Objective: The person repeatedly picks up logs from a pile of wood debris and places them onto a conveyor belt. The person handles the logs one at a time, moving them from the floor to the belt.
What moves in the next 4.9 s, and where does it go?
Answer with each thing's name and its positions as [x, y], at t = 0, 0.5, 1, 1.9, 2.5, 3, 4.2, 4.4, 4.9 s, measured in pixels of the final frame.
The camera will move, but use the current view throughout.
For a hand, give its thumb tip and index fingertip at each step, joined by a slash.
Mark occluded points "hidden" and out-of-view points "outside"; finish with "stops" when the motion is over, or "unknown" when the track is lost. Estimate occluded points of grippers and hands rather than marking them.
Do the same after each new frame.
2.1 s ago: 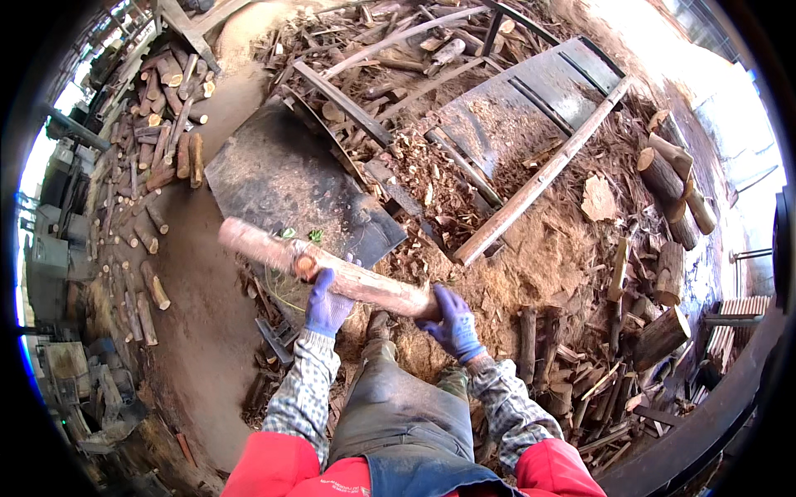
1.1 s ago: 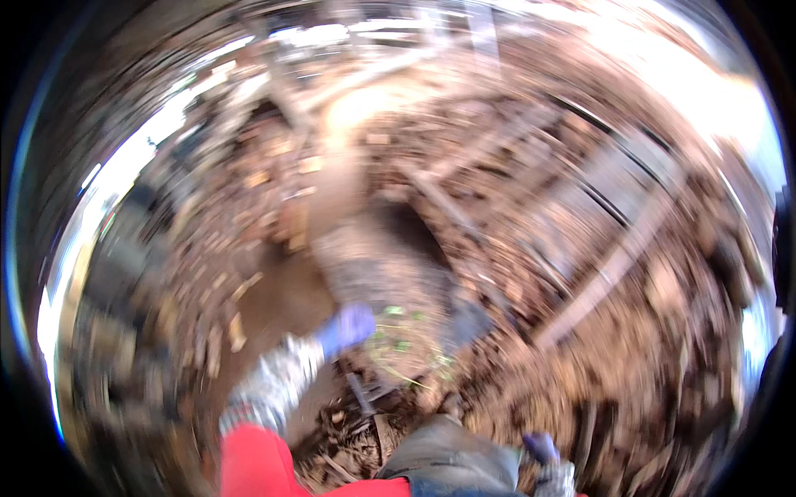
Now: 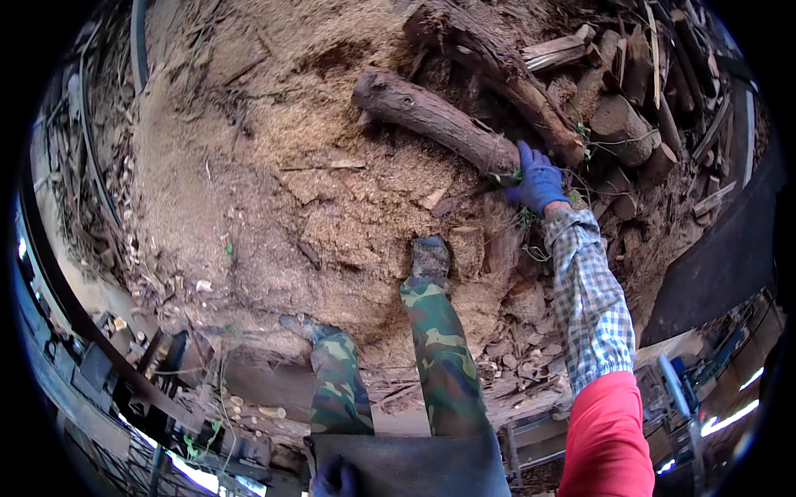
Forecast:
straight rough-barked log: [438, 122] [418, 448] [188, 492] [140, 429] [135, 452] [121, 420] [143, 456] [143, 454] [141, 469]
left hand: [347, 470]/[339, 459] [366, 483]/[385, 433] outside/[218, 478] [168, 412]/[179, 394] [152, 452]/[148, 418] [134, 420]/[146, 417] [153, 453]/[178, 431] [149, 445]/[183, 429] [143, 465]/[175, 444]
right hand: [508, 195]/[522, 147] outside/[458, 491] outside [177, 463]/[160, 407] [147, 453]/[170, 441] [148, 428]/[138, 391] [168, 492]/[185, 474] [161, 476]/[179, 461] [157, 484]/[170, 462]

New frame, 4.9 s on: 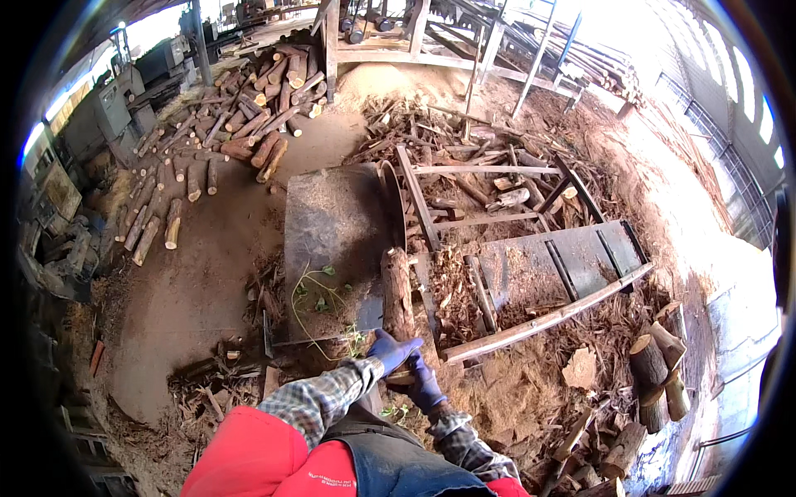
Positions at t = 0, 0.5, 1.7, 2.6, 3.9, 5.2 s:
straight rough-barked log: [398, 308] [397, 298] [377, 340] [380, 329] [400, 398] hidden
left hand: [420, 341]/[374, 330] [400, 310]/[377, 309] [366, 348]/[379, 348] [388, 358]/[396, 362] [399, 426]/[412, 398] [337, 417]/[334, 415]
right hand: [416, 354]/[399, 352] [422, 327]/[389, 342] [385, 393]/[384, 379] [414, 376]/[389, 369] [437, 430]/[423, 430] [400, 496]/outside

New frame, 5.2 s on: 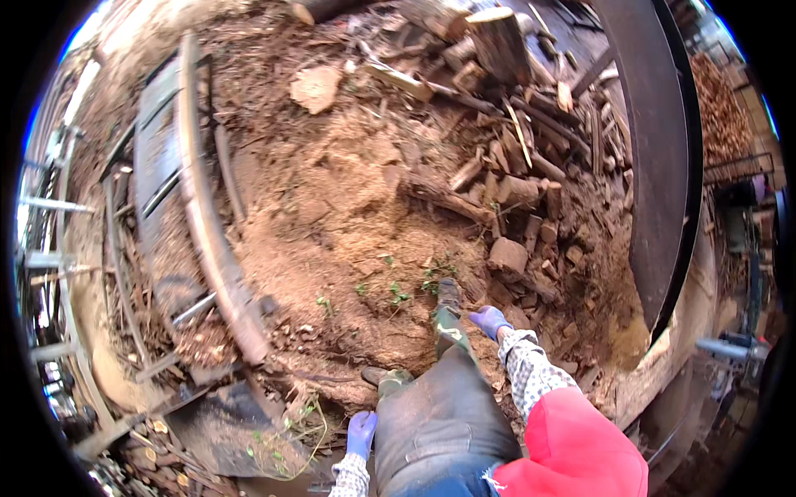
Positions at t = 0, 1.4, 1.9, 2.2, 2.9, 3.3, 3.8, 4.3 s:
knobby reddish log with peeling bark: [448, 201] [441, 283] [254, 402] [244, 431] [260, 412] [221, 415] [268, 410] [261, 401]
green leafy vine strand: hidden [471, 255] [526, 357] hidden hidden hidden hidden hidden
left hand: [376, 416]/[376, 417] [450, 345]/[460, 332] [294, 423]/[286, 403] [280, 448]/[263, 422] [284, 404]/[291, 387] [234, 400]/[242, 388] [281, 417]/[287, 391] [276, 398]/[280, 377]
right hand: [469, 316]/[477, 315] [490, 333]/[484, 320] [562, 356]/[571, 345] [379, 421]/[347, 369] [318, 425]/[309, 395] [256, 422]/[252, 402] [305, 399]/[321, 400] [299, 411]/[296, 392]

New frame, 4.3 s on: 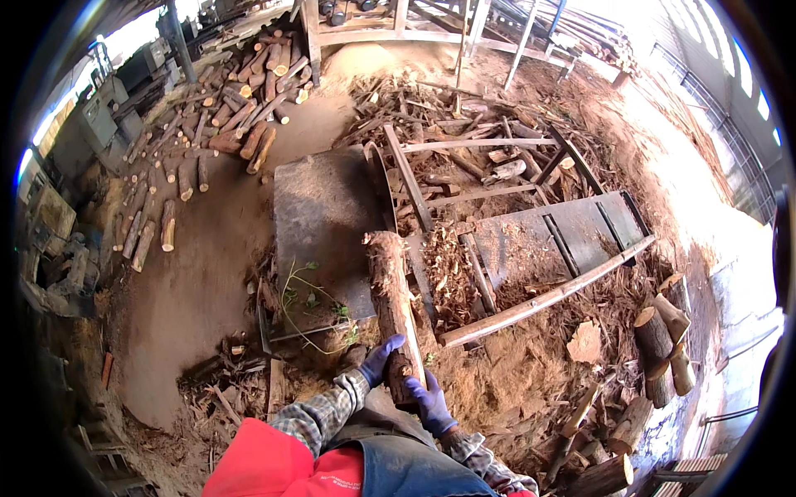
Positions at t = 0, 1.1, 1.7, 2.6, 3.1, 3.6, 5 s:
knobby reddish log with peeling bark: [394, 317] [388, 235] [399, 315] [395, 256] [373, 305] [315, 252] [390, 313]
left hand: [402, 340]/[413, 342] [389, 258]/[400, 272] [411, 341]/[414, 347] [403, 273]/[405, 277] [344, 287]/[373, 296] [314, 254]/[343, 244] [389, 334]/[402, 340]
right hand: [413, 382]/[415, 370] [396, 293]/[404, 288] [425, 376]/[412, 376] [423, 301]/[418, 306] [388, 366]/[377, 365] [408, 310]/[410, 299] [411, 384]/[419, 369]

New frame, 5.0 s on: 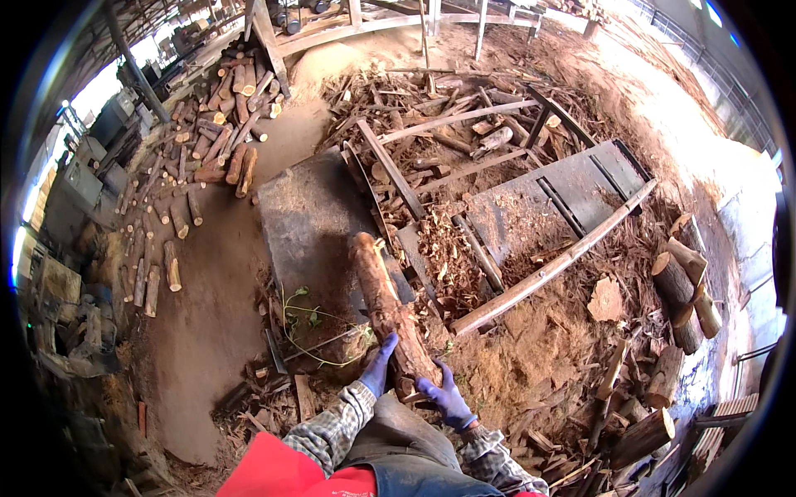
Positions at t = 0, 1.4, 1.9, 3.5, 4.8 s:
knobby reddish log with peeling bark: [391, 313] [277, 255] hidden hidden hidden
left hand: [393, 335]/[410, 337] [271, 267]/[279, 258] [354, 400]/[350, 404] [514, 427]/[509, 424] outside
right hand: [425, 382]/[432, 364] [349, 287]/[322, 285] [398, 401]/[396, 400] outside outside

